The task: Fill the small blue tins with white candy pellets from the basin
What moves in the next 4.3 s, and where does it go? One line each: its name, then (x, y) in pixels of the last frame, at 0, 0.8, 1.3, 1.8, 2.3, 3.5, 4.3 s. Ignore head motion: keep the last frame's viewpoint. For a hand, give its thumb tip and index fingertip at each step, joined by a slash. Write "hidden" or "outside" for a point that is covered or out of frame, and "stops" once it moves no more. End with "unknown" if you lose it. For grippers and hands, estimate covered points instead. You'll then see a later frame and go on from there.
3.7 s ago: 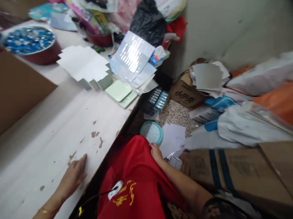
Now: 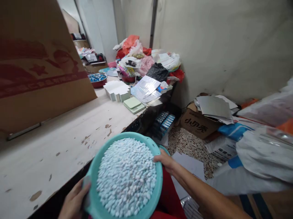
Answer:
teal basin of white candy pellets: (126, 176) (114, 158) (114, 160) stops
narrow metal scoop: hidden hidden hidden hidden (152, 120) (94, 143) (123, 102)
clear plastic bag: hidden hidden hidden (150, 101) (153, 114) (121, 155) (151, 92)
left hand: (99, 178)/(97, 173) (92, 169)/(92, 165) (92, 172)/(90, 170) unknown
right hand: (154, 160)/(151, 157) (128, 141)/(128, 140) (146, 123)/(145, 123) (146, 108)/(146, 107) (154, 124)/(155, 124) (134, 153)/(132, 153) (155, 95)/(158, 86)

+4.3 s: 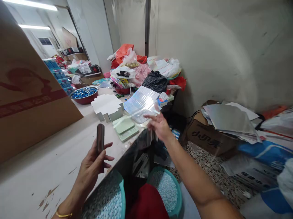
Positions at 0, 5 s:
narrow metal scoop: (100, 140) (113, 138)
clear plastic bag: (145, 117) (136, 111)
right hand: (150, 123)/(154, 107) (146, 117)/(151, 112)

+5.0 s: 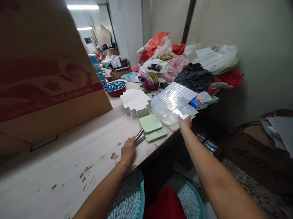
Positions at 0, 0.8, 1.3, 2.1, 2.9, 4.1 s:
narrow metal scoop: (138, 136) outside outside outside hidden outside
right hand: (179, 120)/(185, 116) outside outside unknown

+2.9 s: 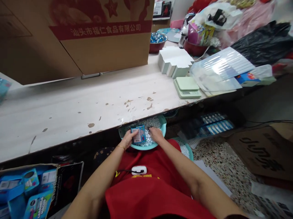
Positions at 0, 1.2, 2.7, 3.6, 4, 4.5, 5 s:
narrow metal scoop: hidden (147, 125) hidden (148, 130) (146, 131) (147, 127) (146, 130)
small blue candy tin: (139, 134) (136, 130) (136, 130) (123, 133) (134, 133) (136, 131) (137, 133)
left hand: (138, 131)/(139, 130) (138, 134)/(136, 128) (138, 135)/(136, 128) (125, 138)/(121, 132) (138, 136)/(137, 129) (139, 135)/(137, 129) (138, 133)/(135, 130)
right hand: (149, 133)/(149, 132) (155, 125)/(154, 124) unknown

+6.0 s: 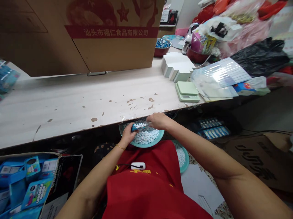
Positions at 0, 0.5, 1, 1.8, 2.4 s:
narrow metal scoop: (143, 125) (152, 123) (146, 125) (147, 127) (144, 125)
small blue candy tin: (136, 128) (134, 129) (136, 130) (130, 128) (135, 128)
left hand: (138, 131)/(137, 124) (136, 133)/(132, 126) (139, 133)/(136, 127) (130, 132)/(127, 126) (136, 131)/(135, 125)
right hand: (150, 126)/(148, 122) (160, 124)/(157, 121) (154, 126)/(151, 123) (156, 130)/(152, 127) (150, 127)/(149, 124)

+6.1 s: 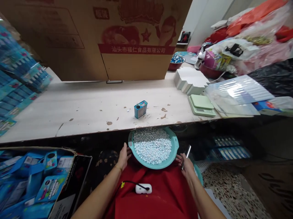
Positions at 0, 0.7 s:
teal basin of white candy pellets: (153, 147) (152, 154)
left hand: (127, 143)/(132, 145) (131, 162)/(131, 157)
right hand: (179, 152)/(178, 154) (176, 159)/(174, 156)

